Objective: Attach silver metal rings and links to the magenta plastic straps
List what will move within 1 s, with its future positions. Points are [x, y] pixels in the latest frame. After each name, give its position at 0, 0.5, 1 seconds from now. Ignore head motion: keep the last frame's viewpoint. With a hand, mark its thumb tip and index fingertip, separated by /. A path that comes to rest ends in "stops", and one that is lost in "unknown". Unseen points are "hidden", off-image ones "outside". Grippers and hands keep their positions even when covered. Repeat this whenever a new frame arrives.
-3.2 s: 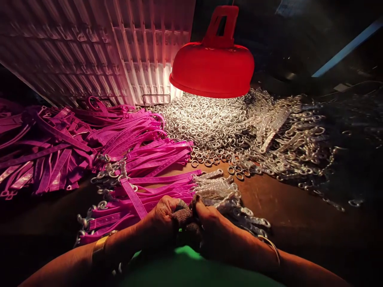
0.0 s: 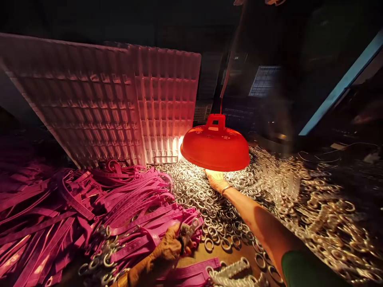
silver metal ring: hidden [212, 196] [202, 219]
left hand: [192, 241]/[190, 234] [194, 226]/[193, 236] [200, 232]/[201, 231]
right hand: [208, 173]/[204, 174] [207, 194]/[210, 200] [200, 224]/[200, 232]

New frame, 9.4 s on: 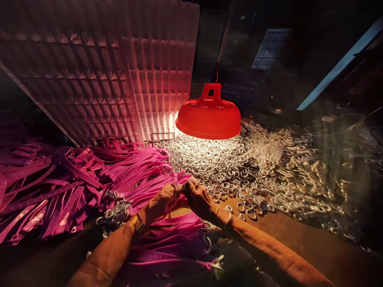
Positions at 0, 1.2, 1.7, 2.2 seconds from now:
magenta plastic strap: [175, 190] [182, 188] [184, 188] hidden
silver metal ring: [185, 186] [191, 181] [191, 182] hidden
right hand: [187, 193]/[185, 193] [189, 183]/[189, 186] [188, 188]/[190, 189] [213, 280]/[211, 276]

